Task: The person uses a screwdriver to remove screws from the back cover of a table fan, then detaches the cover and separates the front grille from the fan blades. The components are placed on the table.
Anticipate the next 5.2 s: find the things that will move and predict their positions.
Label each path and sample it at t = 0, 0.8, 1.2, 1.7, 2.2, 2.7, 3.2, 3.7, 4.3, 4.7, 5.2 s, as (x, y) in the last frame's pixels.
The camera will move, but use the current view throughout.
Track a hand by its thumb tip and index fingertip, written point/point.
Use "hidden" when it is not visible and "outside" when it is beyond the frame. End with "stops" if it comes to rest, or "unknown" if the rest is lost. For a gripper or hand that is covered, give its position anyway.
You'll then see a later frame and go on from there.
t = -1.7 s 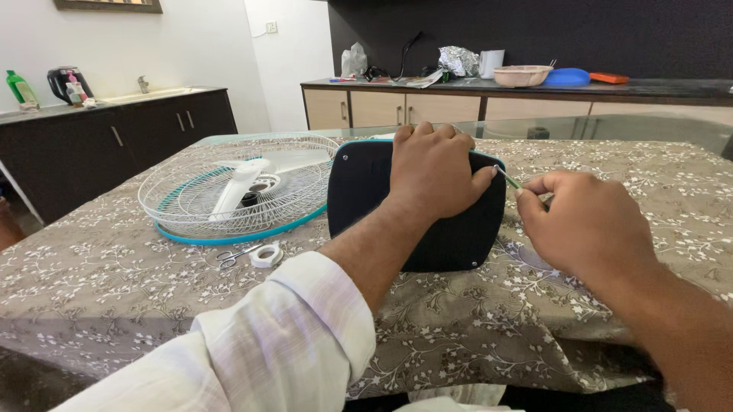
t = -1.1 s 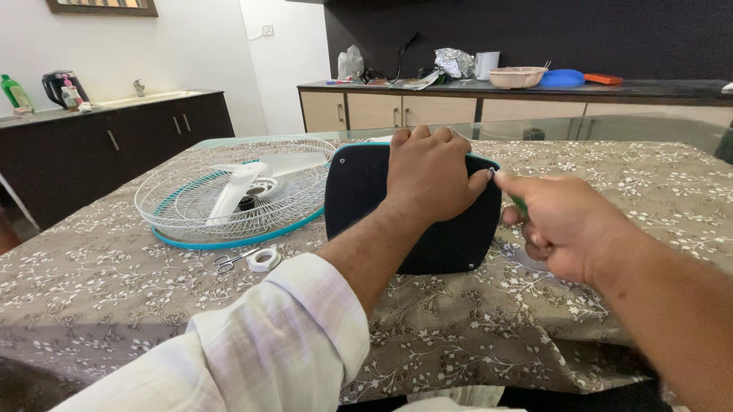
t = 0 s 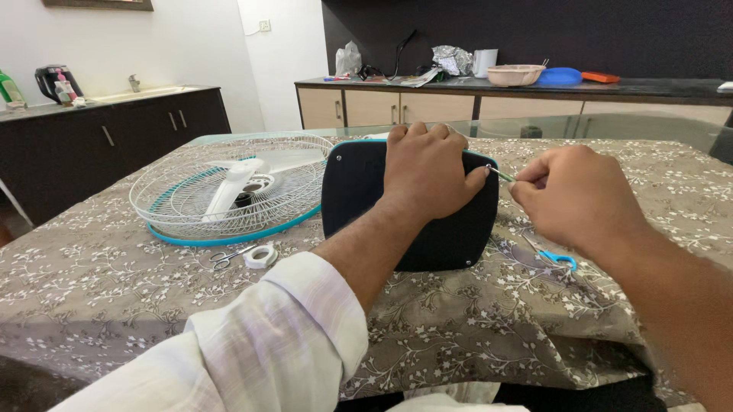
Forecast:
green screwdriver: (508, 179) (504, 178) (516, 194) (506, 175) (511, 172) (504, 171) (499, 181) (486, 260) (222, 242) (220, 262) (220, 265)
left hand: (483, 174)/(457, 149) (482, 173)/(457, 150) (482, 173)/(456, 149) (481, 173)/(455, 148) (483, 172)/(455, 149) (478, 173)/(454, 148) (478, 175)/(456, 146) (437, 225)/(454, 211) (200, 278)/(199, 270) (209, 281)/(194, 262) (354, 237)/(321, 206)
right hand: (519, 194)/(528, 192) (510, 188)/(519, 194) (517, 174)/(501, 185) (517, 183)/(522, 180) (518, 180)/(523, 174) (515, 181)/(518, 182) (514, 181)/(502, 184) (460, 237)/(449, 241) (466, 265)/(466, 275) (475, 259)/(471, 264) (534, 261)/(526, 257)

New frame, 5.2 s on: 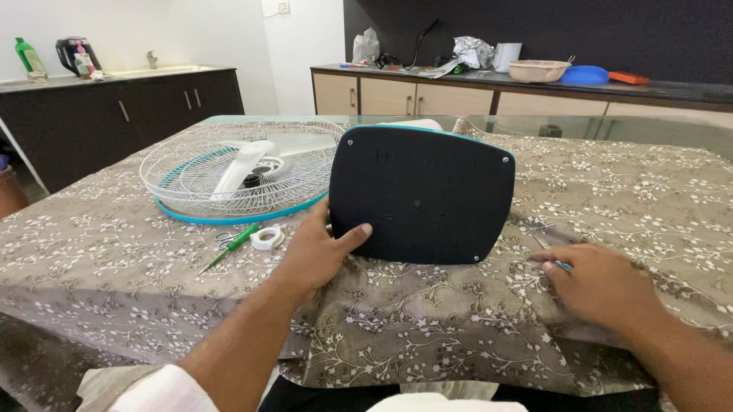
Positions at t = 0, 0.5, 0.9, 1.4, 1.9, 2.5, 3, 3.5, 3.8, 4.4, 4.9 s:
turquoise fan body with white motor: (420, 195) (465, 197) (514, 187) (507, 194) stops
blue-handled scissors: (558, 261) (639, 269) (636, 257) (642, 263) (698, 268) (680, 253) (710, 220) (489, 269) (382, 213) (286, 232) (301, 238)
left hand: (366, 228)/(335, 194) (402, 232)/(388, 209) (492, 272)/(453, 212) (485, 357)/(469, 257) (466, 325)/(469, 282) (442, 263)/(446, 261) (441, 259)/(445, 260) (467, 270)/(478, 274) (370, 217)/(384, 218) (294, 250)/(284, 236) (381, 202)/(375, 197)
right hand: (548, 266)/(539, 261) (642, 268)/(660, 257) (626, 266)/(640, 268) (649, 267)/(654, 283) (697, 251)/(699, 267) (694, 246)/(697, 254) (709, 203)/(706, 207) (497, 279)/(496, 273) (534, 219)/(549, 229) (554, 238)/(591, 235) (525, 228)/(588, 202)

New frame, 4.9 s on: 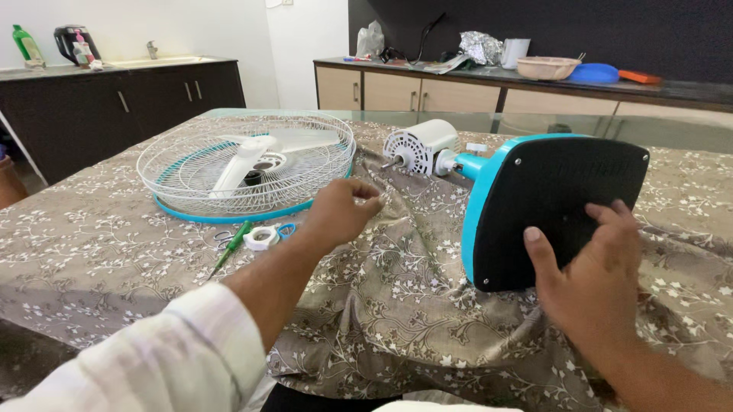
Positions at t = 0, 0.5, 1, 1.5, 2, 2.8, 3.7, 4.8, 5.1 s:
turquoise fan body with white motor: (525, 199) (538, 192) (549, 177) (584, 135) (569, 181) (555, 184) (544, 186) (578, 200) (578, 206)
left hand: (380, 203)/(374, 197) (413, 164)/(406, 184) (404, 149)/(407, 158) (392, 104)/(379, 124) (397, 118)/(380, 129) (358, 140)/(367, 137) (400, 202)/(327, 159) (417, 235)/(368, 167) (418, 237)/(375, 168)
right hand: (531, 233)/(596, 206) (455, 255)/(592, 194) (526, 246)/(636, 175) (601, 227)/(685, 118) (635, 218)/(651, 154) (676, 127)/(704, 129) (584, 233)/(616, 239) (627, 238)/(683, 248) (638, 238)/(709, 251)

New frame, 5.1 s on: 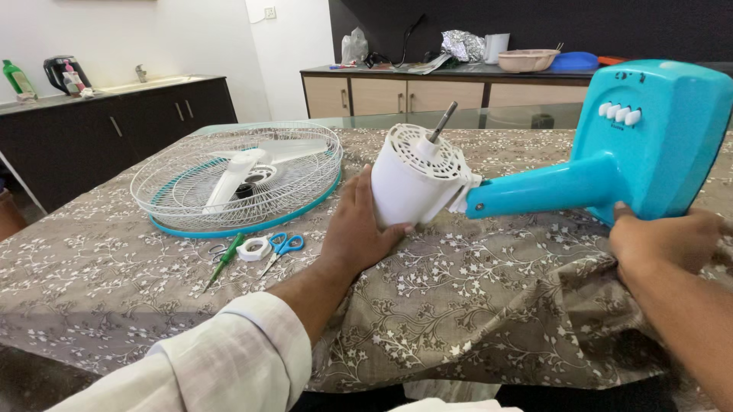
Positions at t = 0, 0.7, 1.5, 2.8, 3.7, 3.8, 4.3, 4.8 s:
turquoise fan body with white motor: (555, 185) (538, 175) (512, 176) stops
white wire fan grille: (237, 175) (237, 175) (237, 175) (212, 182) (216, 175) (214, 174) (227, 170) (194, 118)
white fan blade: (249, 157) (249, 157) (249, 157) (249, 157) (237, 152) (236, 150) (245, 154) (222, 90)
black blade cap: (244, 191) (244, 191) (244, 191) (244, 191) (240, 174) (237, 173) (251, 174) hidden
left hand: (410, 228)/(364, 165) (397, 209)/(347, 190) (361, 187)/(332, 192) (186, 181)/(204, 207) (165, 158)/(169, 177) (168, 149)/(171, 171) (191, 162)/(196, 180) (168, 153)/(179, 166)
right hand: (622, 213)/(689, 220) (585, 211)/(659, 207) (480, 195)/(506, 173) (363, 269)/(380, 269) (362, 267)/(379, 267) (363, 266)/(380, 267) (365, 262)/(379, 261) (363, 251)/(373, 251)

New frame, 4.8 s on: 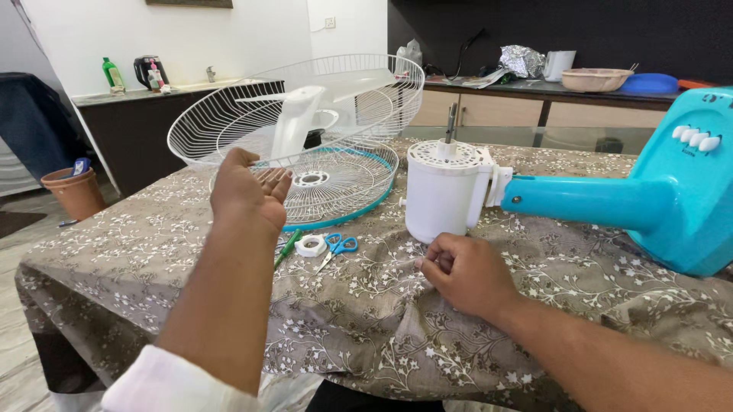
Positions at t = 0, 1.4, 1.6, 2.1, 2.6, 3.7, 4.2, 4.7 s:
white wire fan grille: (304, 126) (218, 205) (213, 198) (120, 203) (91, 189) (333, 81) (126, 194) (51, 253)
white fan blade: (305, 98) (246, 165) (252, 152) (325, 121) (322, 179) (295, 190) stops
black blade cap: hidden (244, 234) (244, 214) hidden hidden (328, 210) stops
left hand: (251, 154)/(256, 166) (218, 269)/(188, 267) (205, 266)/(181, 262) (100, 268)/(70, 274) (57, 259)/(58, 267) (222, 163)/(238, 165) (77, 259)/(88, 265) (17, 308)/(38, 312)
right hand: (423, 265)/(432, 266) (264, 256)/(258, 222) (264, 228)/(261, 202) (325, 178)/(324, 157) (328, 203)/(339, 190) (499, 80)/(480, 95) (347, 221)/(349, 233) (352, 190)/(371, 216)

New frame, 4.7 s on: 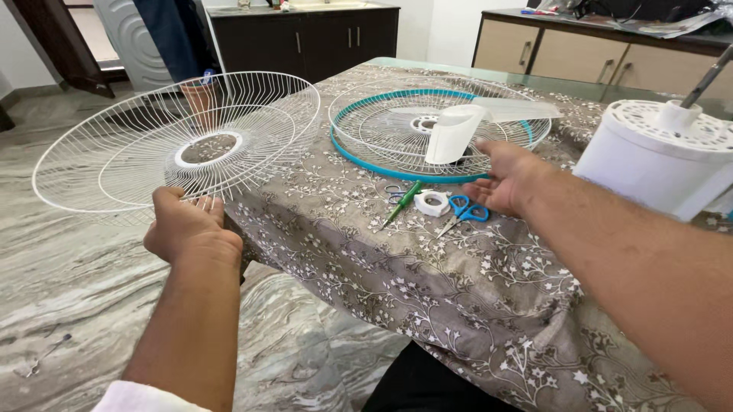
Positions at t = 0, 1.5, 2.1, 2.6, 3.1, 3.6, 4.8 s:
turquoise fan body with white motor: (670, 166) (670, 166) (670, 166) outside outside outside outside
white wire fan grille: (200, 147) (258, 86) (412, 93) (414, 98) (415, 109) (435, 106) (521, 101)
left hand: (173, 190)/(187, 197) (251, 155)/(239, 167) (385, 148)/(365, 158) (391, 143)/(363, 153) (393, 149)/(367, 159) (403, 147)/(382, 155) (443, 139)/(438, 143)
right hand: (482, 139)/(492, 174) (490, 162)/(502, 164) outside (678, 214)/outside (730, 191)/outside outside outside

